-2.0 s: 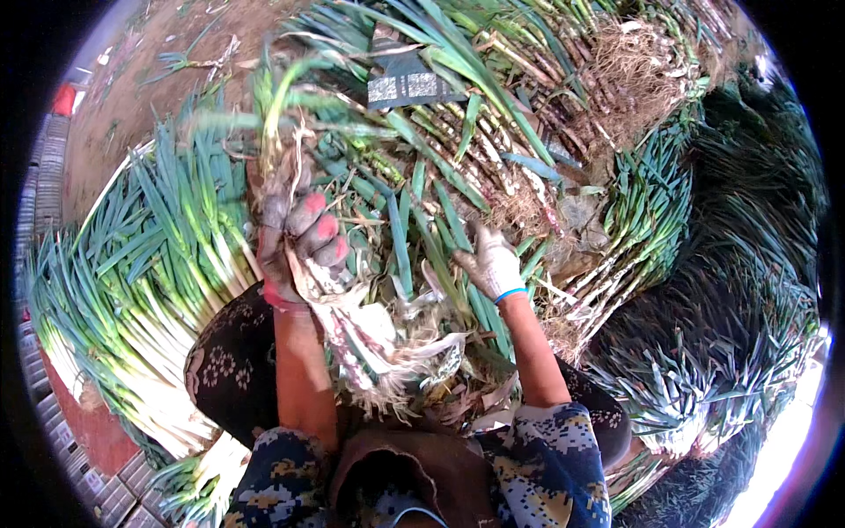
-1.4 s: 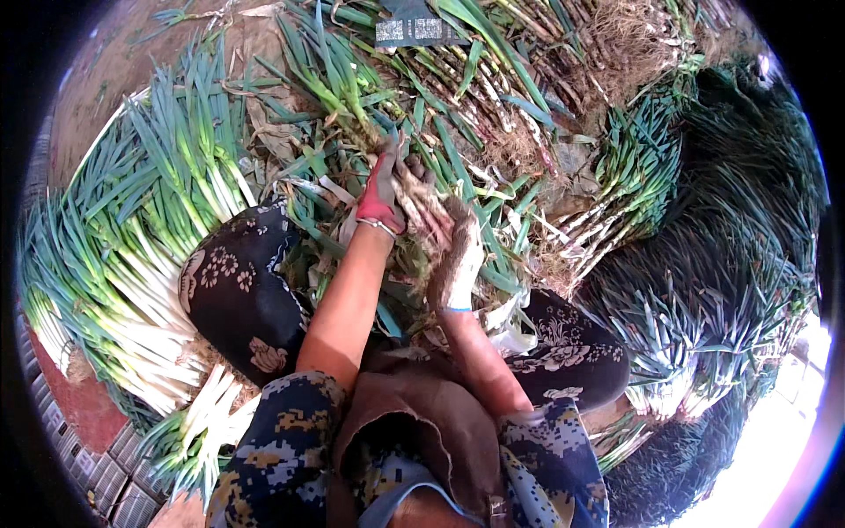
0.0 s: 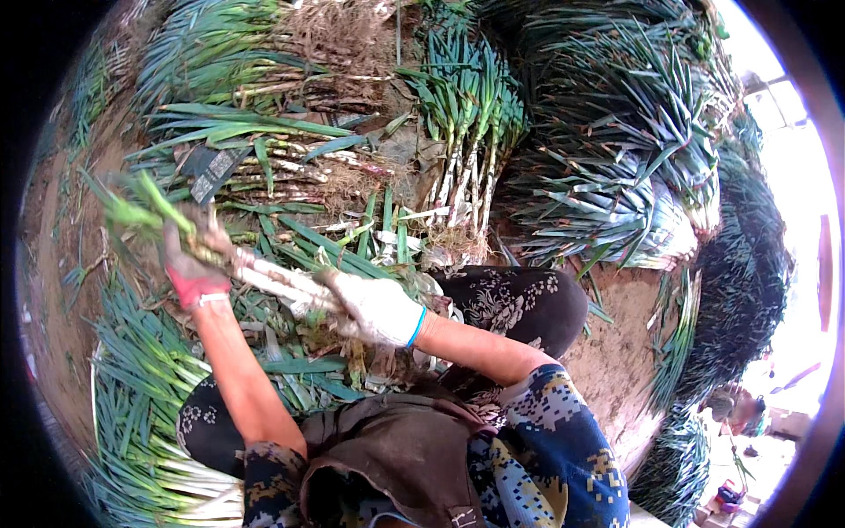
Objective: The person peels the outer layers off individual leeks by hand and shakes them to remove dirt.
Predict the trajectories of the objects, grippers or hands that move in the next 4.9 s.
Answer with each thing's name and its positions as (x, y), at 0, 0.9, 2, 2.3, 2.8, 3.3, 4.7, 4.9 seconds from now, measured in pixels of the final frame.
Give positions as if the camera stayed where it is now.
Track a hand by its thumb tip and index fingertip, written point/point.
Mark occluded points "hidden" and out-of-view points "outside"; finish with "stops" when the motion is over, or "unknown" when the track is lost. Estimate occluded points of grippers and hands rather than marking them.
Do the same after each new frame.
bunch of thin leeks: (251, 268) (459, 155) hidden hidden hidden hidden hidden hidden
long thick leek: hidden hidden (205, 264) (211, 327) (226, 325) (200, 348) (158, 364) (154, 370)
left hand: (173, 222)/(192, 213) (177, 278)/(190, 272) (132, 287)/(159, 271) (143, 278)/(166, 261) (170, 281)/(182, 267) (128, 300)/(151, 274) (85, 329)/(98, 285) (76, 337)/(80, 298)
right hand: (341, 319)/(323, 275) (443, 203)/(465, 196) (311, 327)/(308, 292) (326, 390)/(315, 357) (240, 316)/(233, 300) (349, 336)/(335, 306) (368, 329)/(358, 301) (340, 334)/(323, 305)

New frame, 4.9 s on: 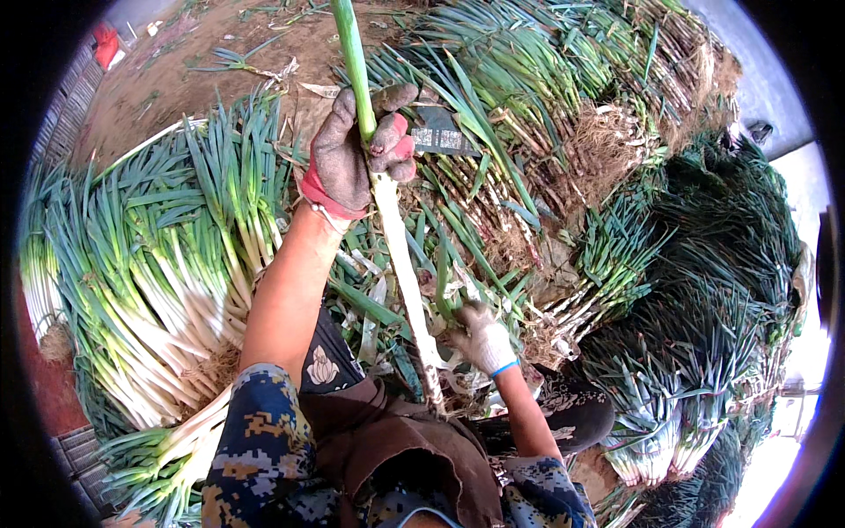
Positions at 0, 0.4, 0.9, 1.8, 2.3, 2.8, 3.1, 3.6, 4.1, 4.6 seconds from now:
long thick leek: (389, 211) (420, 216) (429, 232) (410, 218) (407, 216) (420, 222) (432, 220) (414, 214) (415, 198) (411, 202)
left hand: (350, 90)/(417, 92) (377, 99)/(440, 109) (420, 134)/(440, 142) (400, 135)/(407, 130) (403, 134)/(412, 126) (418, 138)/(437, 138) (434, 146)/(453, 141) (393, 101)/(419, 98) (378, 105)/(388, 103) (389, 115)/(394, 113)
right hand: (456, 335)/(463, 306) (415, 248)/(412, 230) (443, 251)/(434, 239) (443, 280)/(464, 244) (409, 267)/(417, 255) (455, 272)/(454, 256) (440, 213)/(428, 213) (452, 295)/(453, 294) (474, 299)/(493, 271) (427, 270)/(431, 256)

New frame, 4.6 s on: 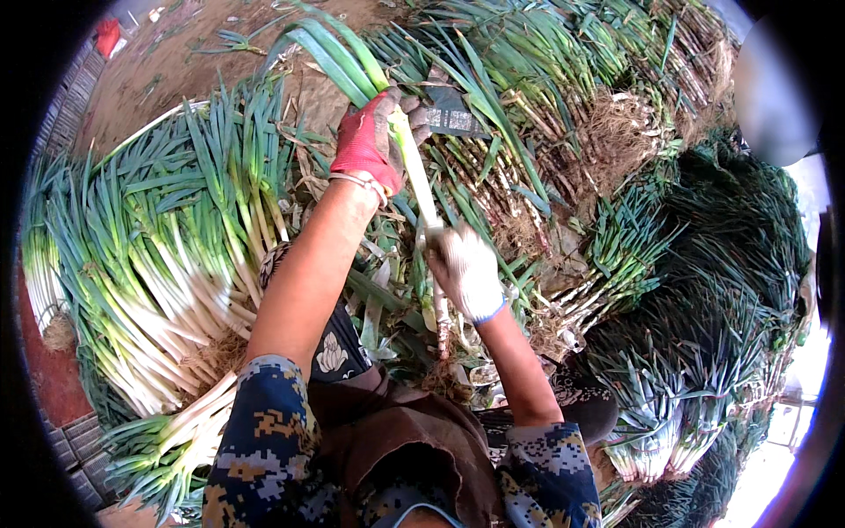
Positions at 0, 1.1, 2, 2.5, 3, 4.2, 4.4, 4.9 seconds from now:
long thick leek: (420, 185) (425, 168) (389, 196) (178, 200) (186, 231) hidden hidden hidden
leek with splayed leaves: hidden hidden hidden hidden (500, 170) (439, 241) (441, 217) (441, 244)
left hand: (398, 92)/(403, 90) (435, 97)/(456, 112) (358, 71)/(363, 79) (172, 133)/(181, 138) (186, 232)/(180, 234) (421, 156)/(421, 154) (443, 164)/(436, 144) (429, 162)/(443, 166)
right hand: (435, 257)/(440, 242) (409, 252)/(423, 223) (467, 432)/(465, 408) (486, 306)/(497, 289) (501, 210)/(522, 196) (431, 254)/(465, 217) (435, 212)/(457, 205) (458, 244)/(461, 241)

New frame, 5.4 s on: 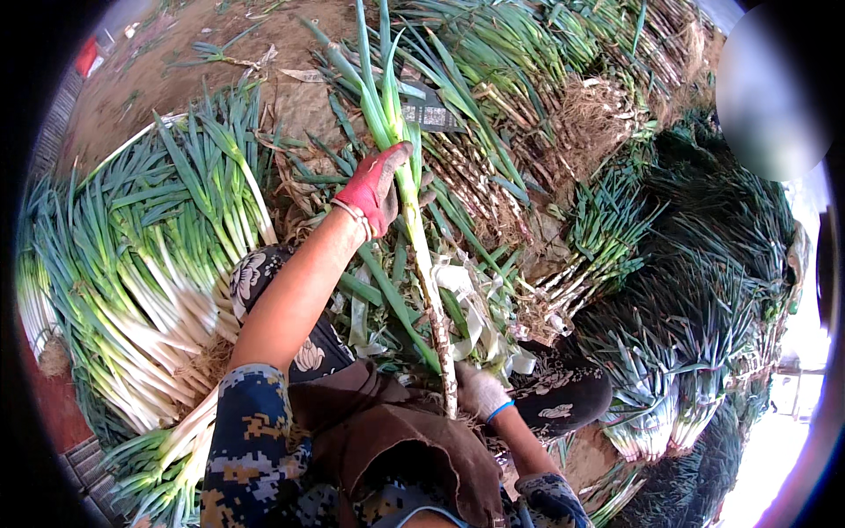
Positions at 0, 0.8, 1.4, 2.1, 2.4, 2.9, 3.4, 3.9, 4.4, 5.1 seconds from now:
leek with splayed leaves: (417, 238) (420, 230) (425, 230) (422, 236) (421, 234) (419, 243) (392, 218) (406, 221) (416, 239) (391, 230)
left hand: (405, 146)/(413, 150) (424, 158)/(425, 156) (427, 148)/(434, 149) (410, 127)/(445, 145) (409, 124)/(456, 145) (403, 115)/(472, 140) (344, 81)/(386, 90) (390, 120)/(418, 134) (412, 154)/(449, 176) (339, 105)/(389, 112)
right hand: (449, 385)/(456, 358) (426, 266)/(437, 259) (454, 242)/(456, 248) (439, 272)/(435, 261) (419, 246)/(398, 251) (398, 292)/(391, 302) (457, 359)/(457, 333) (407, 294)/(407, 271) (428, 313)/(417, 307) (464, 324)/(470, 294)

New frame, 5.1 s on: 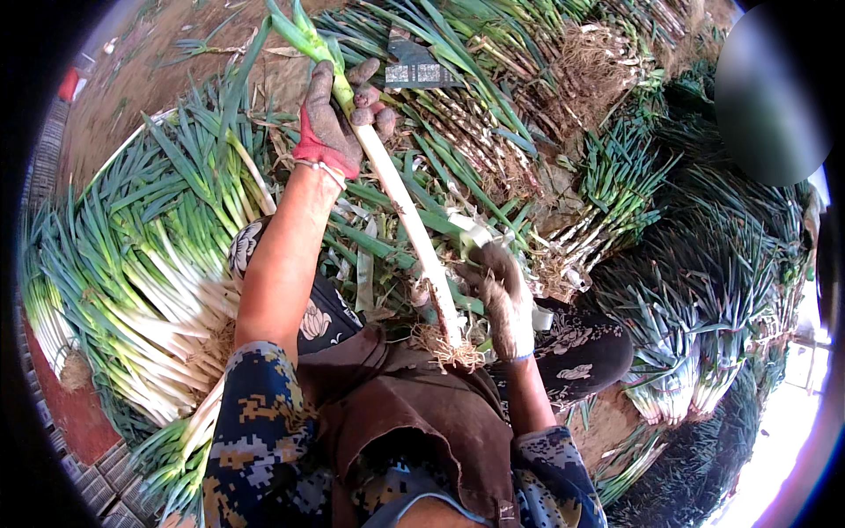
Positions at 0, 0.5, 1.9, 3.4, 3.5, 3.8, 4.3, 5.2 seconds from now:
leek with splayed leaves: (392, 185) (381, 174) (215, 213) hidden hidden hidden hidden hidden
leek with curved stalk: hidden hidden (434, 137) (417, 152) (417, 155) (416, 186) (416, 186) (391, 189)
left hand: (325, 63)/(379, 64) (317, 42)/(354, 47) (217, 198)/(219, 199) (359, 65)/(398, 76) (359, 64)/(398, 72) (383, 86)/(403, 96) (392, 90)/(410, 90) (342, 60)/(418, 68)
right hand: (476, 282)/(482, 250) (438, 297)/(419, 289) (456, 164)/(469, 156) (466, 251)/(442, 236) (466, 258)/(441, 244) (430, 200)/(426, 191) (424, 155)/(411, 166) (429, 250)/(431, 219)

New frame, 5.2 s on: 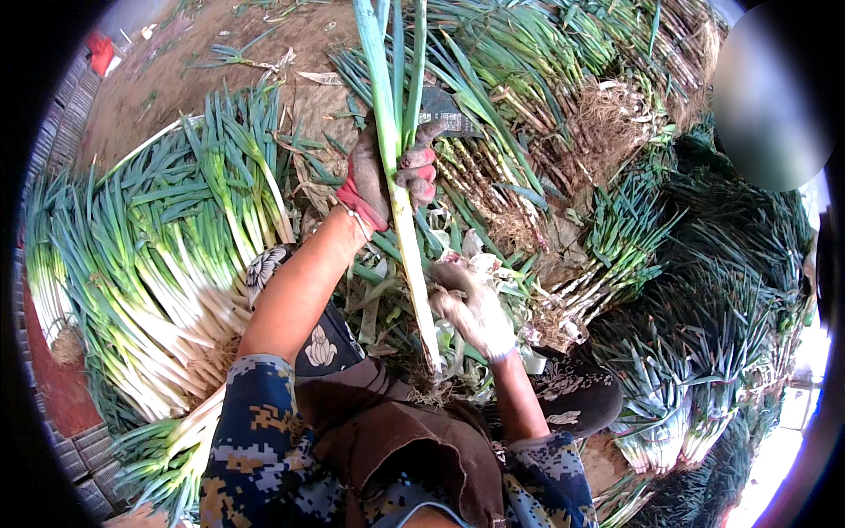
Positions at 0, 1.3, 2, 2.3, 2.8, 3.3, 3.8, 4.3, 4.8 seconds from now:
leek with curved stalk: (407, 238) (408, 237) (379, 223) (388, 214) (414, 220) (336, 172) (192, 247) (213, 253) hidden
leek with dirty brown stalk: hidden hidden hidden hidden hidden hidden (440, 172) (442, 182) (415, 189)
left hand: (373, 109)/(443, 126) (402, 123)/(430, 129) (343, 98)/(369, 100) (359, 93)/(393, 106) (408, 132)/(423, 147) (309, 68)/(337, 75) (192, 234)/(197, 240) (215, 252)/(209, 254) (360, 136)/(361, 168)
right hand: (436, 297)/(440, 268) (418, 259)/(416, 259) (457, 319)/(458, 295) (404, 301)/(391, 291) (425, 322)/(419, 318) (470, 390)/(470, 376) (463, 257)/(476, 239) (470, 227)/(480, 213) (453, 311)/(457, 291)

